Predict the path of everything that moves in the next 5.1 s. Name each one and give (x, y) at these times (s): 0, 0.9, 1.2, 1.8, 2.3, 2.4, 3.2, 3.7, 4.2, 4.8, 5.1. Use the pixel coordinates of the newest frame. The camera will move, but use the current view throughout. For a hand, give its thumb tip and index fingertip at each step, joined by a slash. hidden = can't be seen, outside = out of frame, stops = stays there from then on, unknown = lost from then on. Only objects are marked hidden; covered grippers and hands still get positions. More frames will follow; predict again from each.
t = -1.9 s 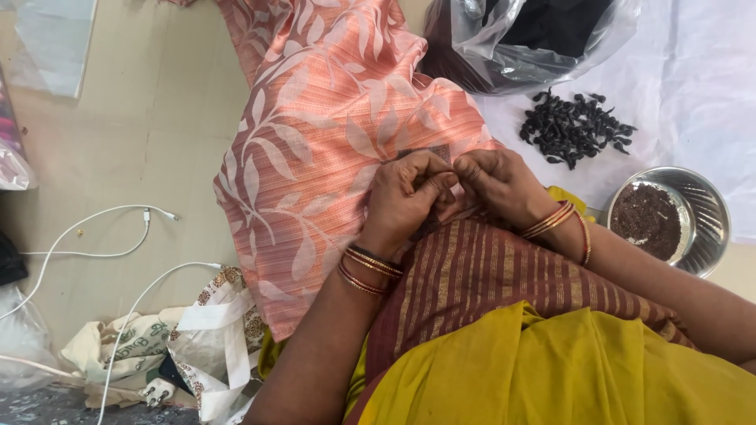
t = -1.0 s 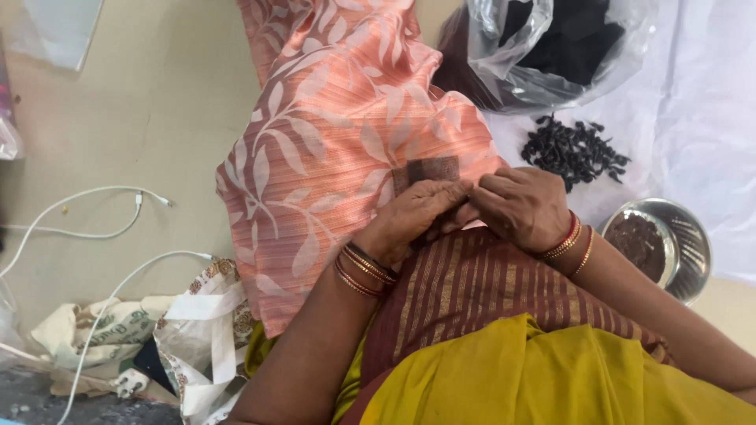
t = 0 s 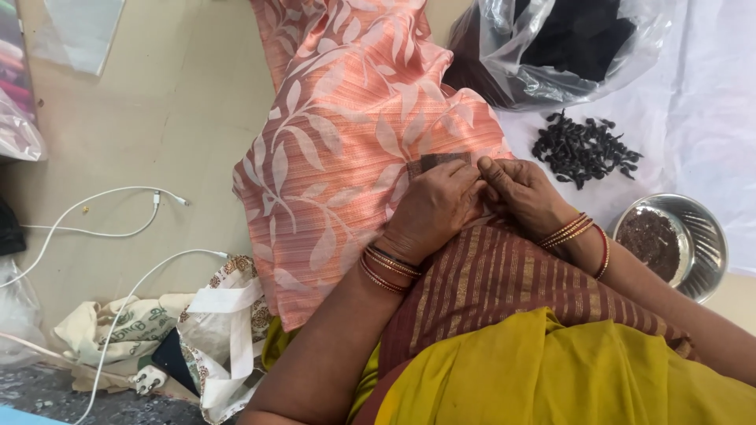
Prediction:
small twisted black fabric piece: (476, 176) (468, 167) (469, 167) (469, 161) (476, 177) (474, 177) (468, 178) (475, 184) (468, 182) (475, 188) (466, 184)
left hand: (483, 185)/(477, 174) (469, 173)/(474, 162) (470, 173)/(473, 162) (471, 174)/(476, 174) (476, 189)/(478, 189) (475, 187)/(478, 187) (467, 186)/(465, 189) (475, 190)/(468, 187) (462, 182)/(466, 196) (476, 198)/(467, 194) (458, 184)/(454, 201)
right hand: (487, 160)/(494, 197) (486, 168)/(479, 190) (487, 168)/(479, 186) (496, 157)/(480, 162) (487, 179)/(481, 165) (491, 177)/(480, 165) (483, 185)/(473, 170) (484, 178)/(488, 204) (475, 201)/(475, 174) (480, 172)/(490, 205) (474, 178)/(477, 173)

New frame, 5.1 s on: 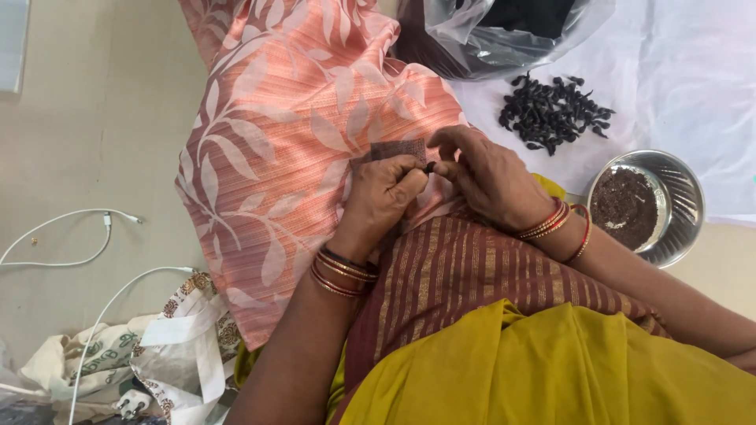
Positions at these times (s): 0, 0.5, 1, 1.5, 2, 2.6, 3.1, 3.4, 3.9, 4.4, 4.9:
left hand: (422, 168)/(421, 186) (427, 175)/(422, 179) (439, 182)/(435, 174) (418, 161)/(426, 174) (422, 169)/(413, 178) (420, 167)/(411, 184) (435, 182)/(421, 184) (439, 181)/(424, 185) (426, 185)/(414, 192) (415, 173)/(409, 196) (436, 191)/(424, 188)
right hand: (435, 162)/(439, 154) (442, 180)/(435, 169) (452, 182)/(457, 187) (444, 176)/(436, 150) (435, 183)/(438, 169) (440, 164)/(439, 141) (436, 172)/(444, 182) (434, 169)/(436, 180) (436, 190)/(431, 178) (440, 194)/(420, 162) (437, 182)/(439, 199)

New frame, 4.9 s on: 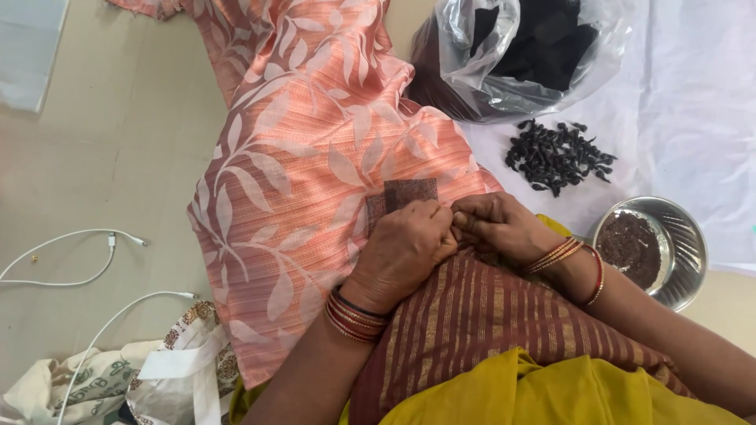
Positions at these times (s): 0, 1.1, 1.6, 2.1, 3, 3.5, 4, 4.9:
small twisted black fabric piece: hidden (653, 149) (622, 151) hidden hidden hidden hidden hidden
sheer black fabric square: hidden hidden hidden hidden hidden hidden (546, 58) (433, 183)
left hand: (454, 230)/(442, 226) (438, 210)/(431, 203) (442, 215)/(432, 211) (450, 210)/(435, 208) (438, 221)/(425, 223) (441, 220)/(429, 216) (439, 224)/(427, 223) (424, 195)/(424, 190)
right hand: (454, 220)/(456, 237) (647, 146)/(644, 139) (611, 151)/(614, 144) (650, 73)/(646, 68) (514, 77)/(511, 74) (498, 95)/(499, 87) (554, 43)/(549, 47) (457, 184)/(452, 187)

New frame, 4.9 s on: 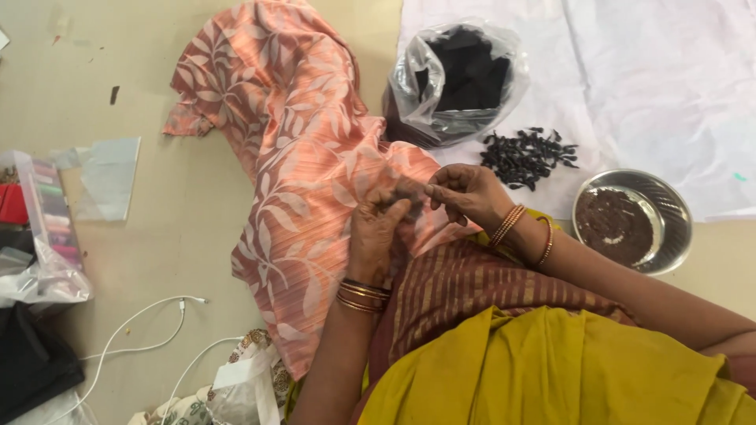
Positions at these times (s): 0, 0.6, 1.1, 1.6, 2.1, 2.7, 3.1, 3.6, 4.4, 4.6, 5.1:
sheer black fabric square: (411, 191) (401, 205) (405, 211) (410, 204) (418, 206) (420, 202) (425, 202) (433, 199) (425, 201) stops
left hand: (405, 201)/(403, 196) (405, 204)/(405, 196) (408, 211)/(407, 204) (411, 208)/(415, 194) (413, 214)/(423, 197) (425, 210)/(433, 193) (426, 208)/(436, 194) (426, 206)/(437, 193) (425, 205)/(433, 193) (426, 202)/(431, 196) (425, 210)/(422, 204)
right hand: (431, 189)/(430, 193) (574, 201)/(581, 199) (572, 223)/(584, 201) (595, 201)/(597, 200) (479, 185)/(482, 180) (428, 204)/(431, 199) (438, 199)/(428, 200) (449, 187)/(438, 186) (448, 213)/(442, 205) (443, 213)/(438, 205) (436, 216)/(427, 207)

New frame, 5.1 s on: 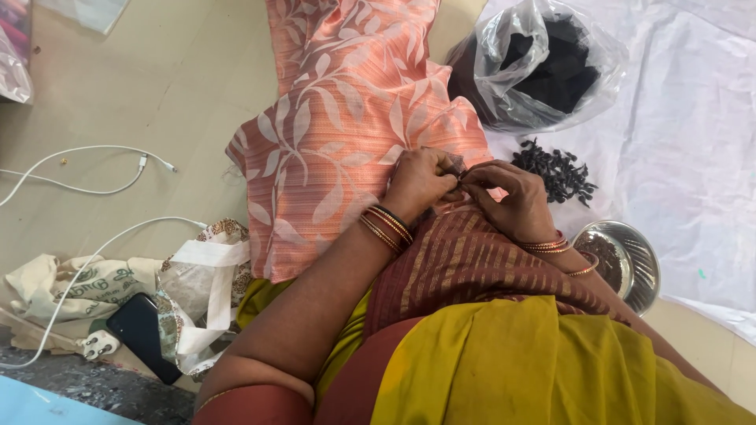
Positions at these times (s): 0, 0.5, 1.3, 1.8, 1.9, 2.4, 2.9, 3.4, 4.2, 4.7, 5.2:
sheer black fabric square: (457, 172) (460, 176) (466, 177) (465, 175) (466, 174) (467, 180) (468, 181) (465, 181) (477, 181) (471, 189) (474, 183)
left hand: (454, 181)/(452, 175) (456, 179)/(454, 174) (457, 186)/(463, 169) (462, 182)/(466, 174) (463, 180)/(466, 172) (461, 177)/(461, 173) (463, 176)/(461, 171) (463, 177)/(462, 172) (464, 176)/(464, 172) (465, 188)/(467, 183) (467, 180)/(464, 182)

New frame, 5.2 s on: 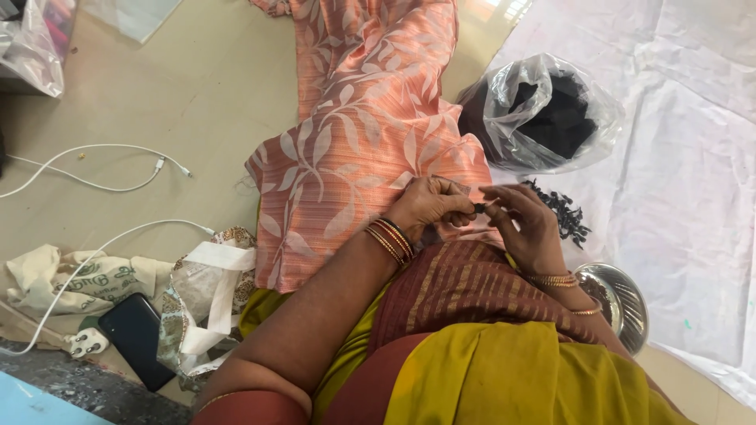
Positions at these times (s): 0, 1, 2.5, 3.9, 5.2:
right hand: (489, 208)/(485, 194) (489, 213)/(490, 229) (495, 206)/(500, 220) (494, 214)/(488, 225) (487, 220)/(489, 214)

